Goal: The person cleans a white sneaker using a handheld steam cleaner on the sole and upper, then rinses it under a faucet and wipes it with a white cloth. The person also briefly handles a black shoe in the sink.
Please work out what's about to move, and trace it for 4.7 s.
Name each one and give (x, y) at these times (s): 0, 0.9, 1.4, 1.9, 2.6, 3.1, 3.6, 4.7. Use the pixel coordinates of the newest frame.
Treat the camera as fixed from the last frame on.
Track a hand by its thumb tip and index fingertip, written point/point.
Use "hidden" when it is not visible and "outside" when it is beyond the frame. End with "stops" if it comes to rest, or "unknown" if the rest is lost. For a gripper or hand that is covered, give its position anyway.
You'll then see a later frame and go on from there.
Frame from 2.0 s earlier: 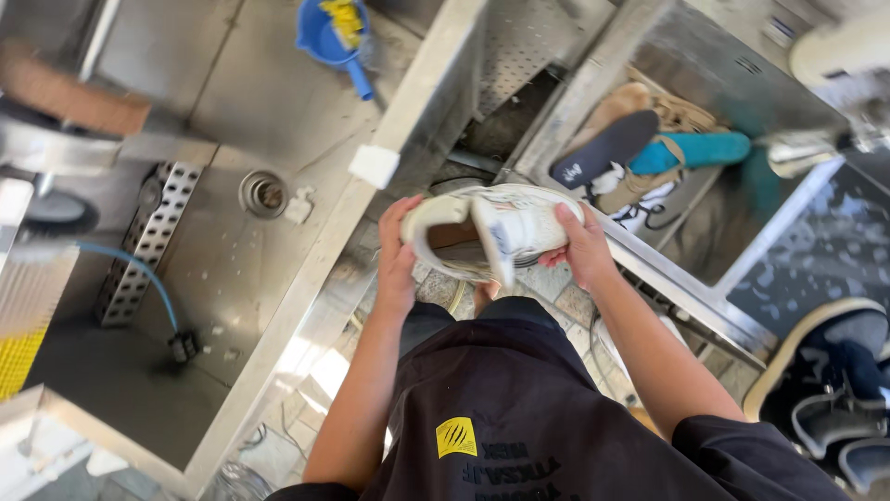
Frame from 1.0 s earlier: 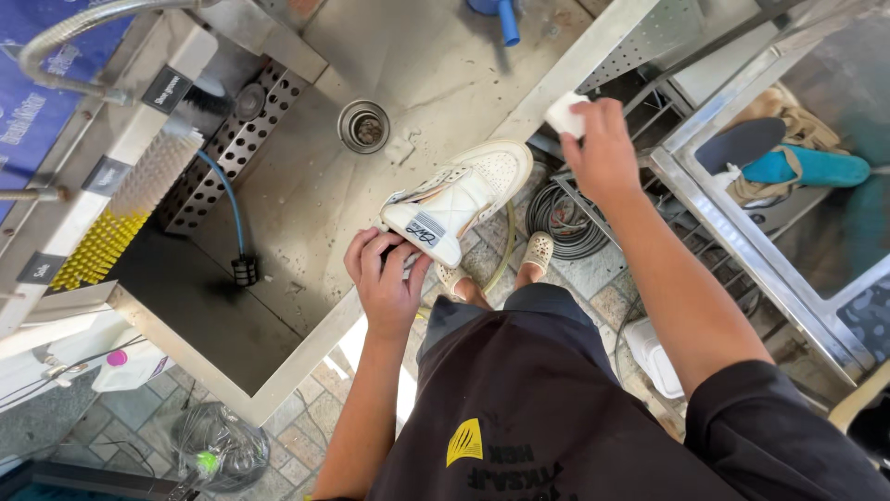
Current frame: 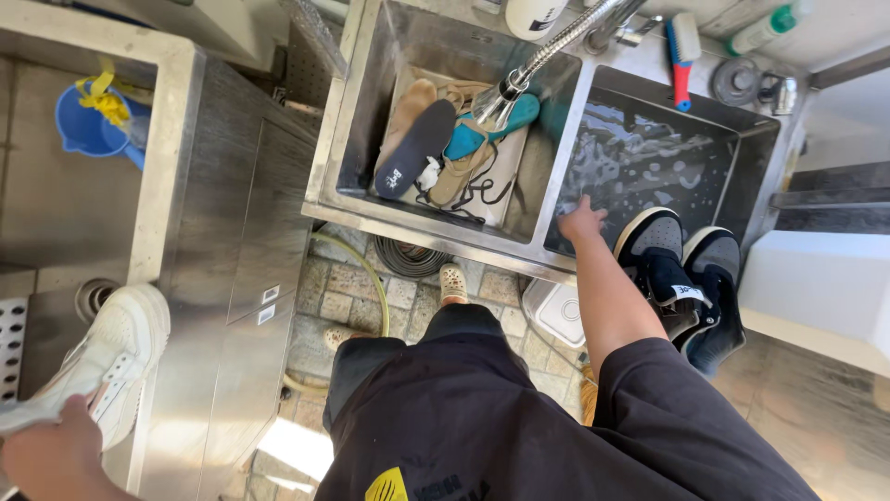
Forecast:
white high-top sneaker: (100, 365) (125, 375) (106, 367) (88, 414) (127, 381) (97, 380) (106, 391) (115, 377)
small white sponge: (551, 176) (422, 167) (79, 339) (70, 345) (95, 329) (56, 407) (79, 386) outside
left hand: (78, 409)/(72, 432) (52, 424)/(70, 399) (93, 421)/(100, 390) (45, 435)/(85, 387) (122, 404)/(130, 371) (79, 414)/(96, 387) (94, 416)/(101, 394) (127, 438)/(111, 397)
right hand: (557, 211)/(582, 188) (430, 145)/(434, 143) (112, 340)/(89, 319) (122, 348)/(101, 344) (133, 334)/(116, 328) (103, 408)/(92, 395) (111, 381)/(92, 366) (38, 462)/outside

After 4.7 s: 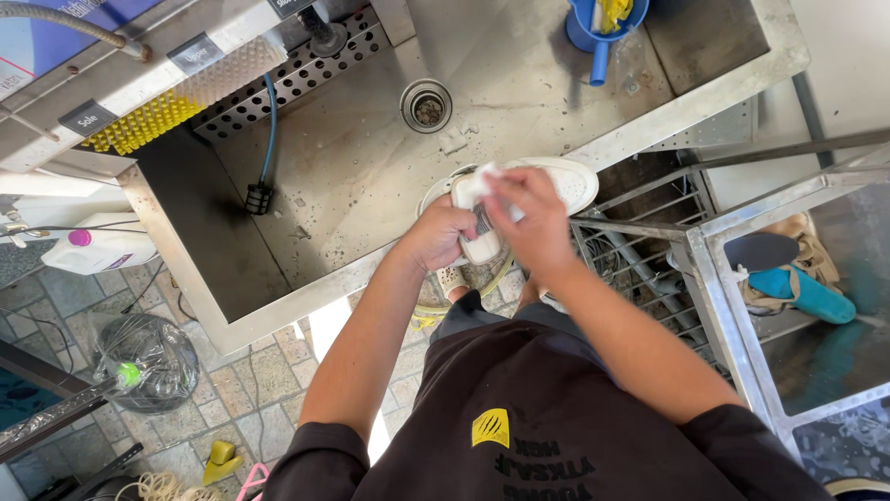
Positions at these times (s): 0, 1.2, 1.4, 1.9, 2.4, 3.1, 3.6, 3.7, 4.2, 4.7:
white high-top sneaker: (515, 195) (518, 192) (505, 200) (498, 198) (503, 196) (506, 195) (509, 193) (505, 197) (480, 225) (486, 220)
small white sponge: (477, 185) (444, 206) (485, 173) (509, 169) (532, 193) (574, 164) (589, 159) (548, 164) (515, 178) hidden
left hand: (470, 232)/(489, 200) (484, 216)/(493, 195) (478, 227)/(495, 199) (467, 221)/(487, 192) (466, 203)/(489, 185) (477, 192)/(494, 187) (460, 163)/(494, 171) (450, 151)/(502, 168) (489, 221)/(500, 210) (499, 224)/(501, 216)
right hand: (483, 201)/(486, 178) (463, 208)/(461, 191) (479, 187)/(477, 170) (516, 186)/(515, 169) (541, 207)/(536, 198) (566, 184)/(563, 159) (579, 180)/(579, 156) (555, 173)/(554, 150) (531, 189)/(524, 166) (541, 200)/(537, 174)

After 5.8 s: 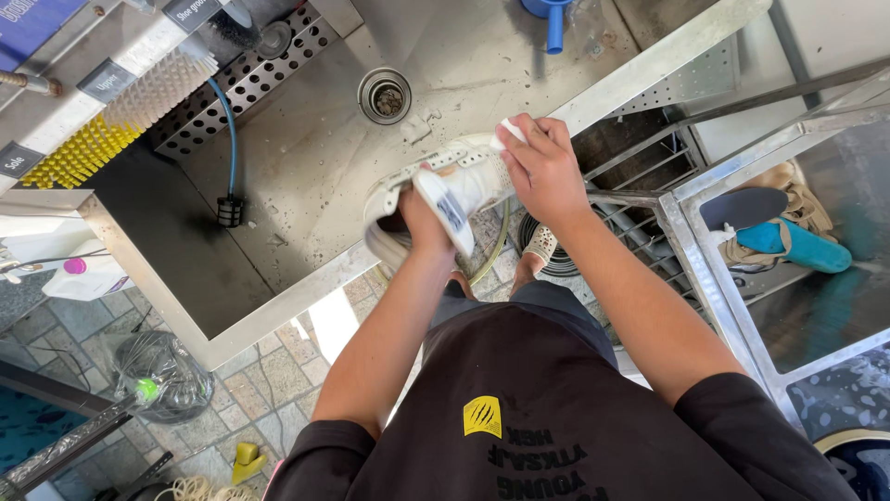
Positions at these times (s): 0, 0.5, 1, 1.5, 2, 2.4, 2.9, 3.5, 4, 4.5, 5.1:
white high-top sneaker: (452, 188) (447, 183) (445, 187) (442, 187) (443, 177) (444, 166) (446, 156) (438, 160) (427, 153) (408, 163) (394, 173)
small white sponge: (508, 134) (510, 177) (519, 126) (476, 144) hidden hidden hidden (375, 246) (389, 245) (411, 217) (383, 187)
left hand: (422, 168)/(436, 167) (430, 189)/(436, 192) (425, 217)/(435, 195) (423, 202)/(424, 178) (411, 188)/(419, 182) (409, 186)/(420, 183) (400, 179)/(417, 180) (382, 204)/(392, 194) (372, 191)/(381, 182) (367, 171)/(378, 164) (363, 170)/(370, 167)
right hand: (508, 158)/(502, 132) (513, 196)/(510, 170) (512, 152)/(517, 120) (474, 172)/(469, 145) (438, 225)/(420, 212) (446, 220)/(420, 198) (414, 240)/(391, 220) (399, 246)/(374, 232) (411, 251)/(385, 242) (433, 230)/(406, 228) (406, 194)/(388, 189)

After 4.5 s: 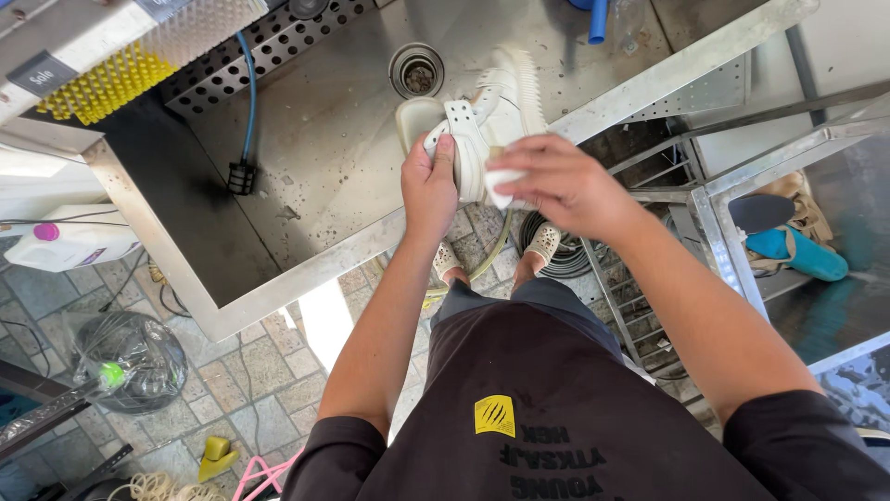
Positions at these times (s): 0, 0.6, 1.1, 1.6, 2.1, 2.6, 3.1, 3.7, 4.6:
white high-top sneaker: (489, 132) (483, 139) (457, 133) (471, 154) (472, 161) (659, 175) (797, 295) outside (884, 323)
small white sponge: (502, 185) (475, 151) (510, 177) (561, 145) (569, 140) (722, 240) (880, 273) outside outside
left hand: (447, 135)/(456, 130) (454, 131)/(457, 130) (489, 125)/(478, 130) (556, 185)/(526, 121) (571, 140)/(545, 153) (676, 181)/(662, 174) (875, 262)/(849, 251) outside outside
right hand: (520, 201)/(498, 195) (495, 161)/(482, 153) (518, 199)/(518, 187) (559, 151)/(569, 127) (565, 158)/(580, 131) (704, 260)/(737, 249) (856, 291)/outside outside outside

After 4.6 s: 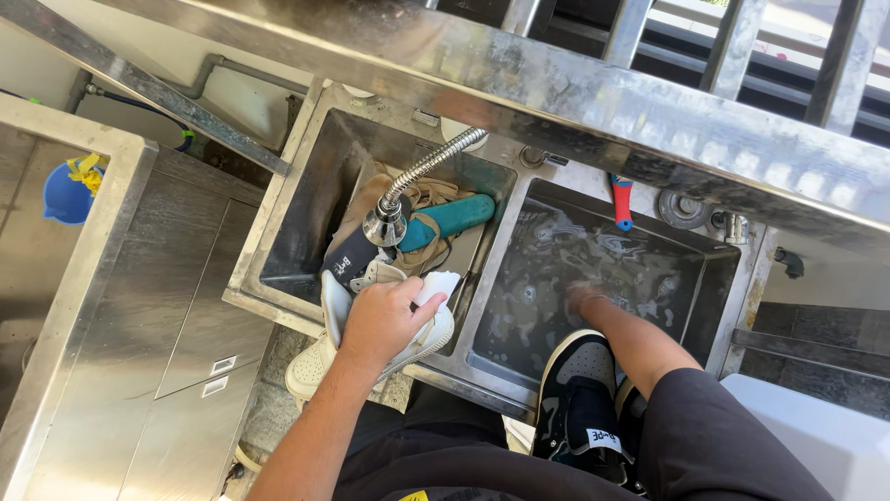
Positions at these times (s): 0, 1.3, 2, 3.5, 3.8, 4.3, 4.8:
white high-top sneaker: (364, 331) (360, 311) (362, 332) (413, 367) (414, 359) (410, 349) (404, 348)
small white sponge: (437, 288) (439, 277) (440, 285) (462, 323) (475, 321) (474, 311) (470, 312)
black and grey sneaker: (577, 404) (577, 404) (577, 404) (577, 404) (577, 404) (577, 404) (575, 386)
black and grey sneaker: (630, 417) (630, 417) (630, 417) (614, 362) (584, 325) (685, 406) (657, 414)
left hand: (443, 299)/(416, 303) (444, 283)/(419, 294) (444, 296)/(421, 302) (468, 332)/(444, 323) (478, 332)/(451, 325) (478, 322)/(460, 309) (471, 321)/(452, 314)
right hand: (560, 315)/(564, 295) (575, 287)/(577, 282) (553, 307)/(566, 286) (591, 377)/(614, 353) (591, 369)/(597, 356) (645, 424)/(654, 425) (583, 434)/(616, 429)

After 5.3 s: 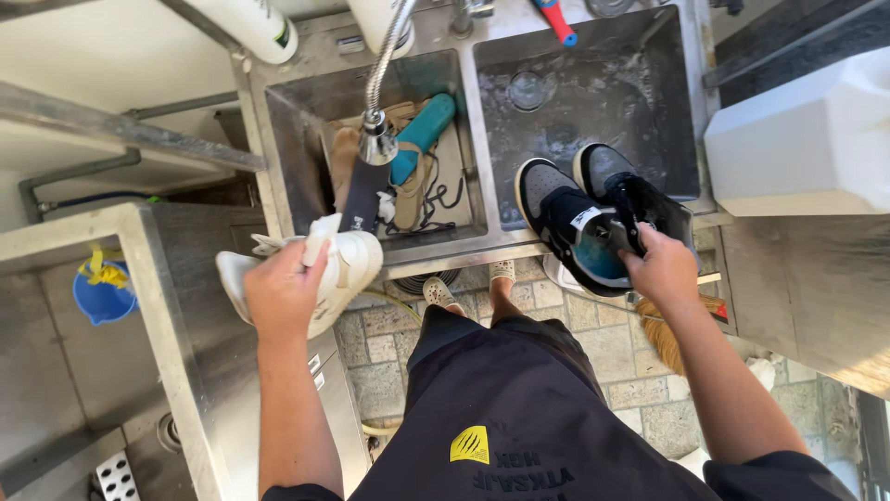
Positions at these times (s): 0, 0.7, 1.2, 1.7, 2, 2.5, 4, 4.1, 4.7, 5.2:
white high-top sneaker: (313, 278) (298, 293) (290, 292) (280, 293) (346, 265) (388, 259) (470, 219) (465, 222) stops
small white sponge: (321, 237) (363, 259) (363, 256) (350, 254) (425, 243) (492, 246) (517, 204) (509, 190) (511, 172) (470, 218)
black and grey sneaker: (573, 227) (464, 271) (381, 209) (375, 194) stops
black and grey sneaker: (633, 202) (507, 237) (414, 189) (407, 198) (410, 172) stops
left hand: (328, 244)/(310, 246) (362, 267)/(355, 252) (364, 265)/(355, 253) (354, 263)/(344, 249) (420, 262)/(415, 242) (473, 257)/(460, 233) (496, 159)/(487, 165) (479, 159)/(477, 164) (454, 157)/(471, 165) (462, 154)/(477, 163)
right hand: (621, 252)/(635, 235) (524, 279)/(530, 260) (439, 212)/(440, 201) (447, 233)/(448, 219) (458, 273)/(461, 224) (495, 247)/(494, 237) (509, 215)/(515, 195) (504, 210)/(509, 188) (494, 190)/(494, 181) (477, 227)/(481, 219)

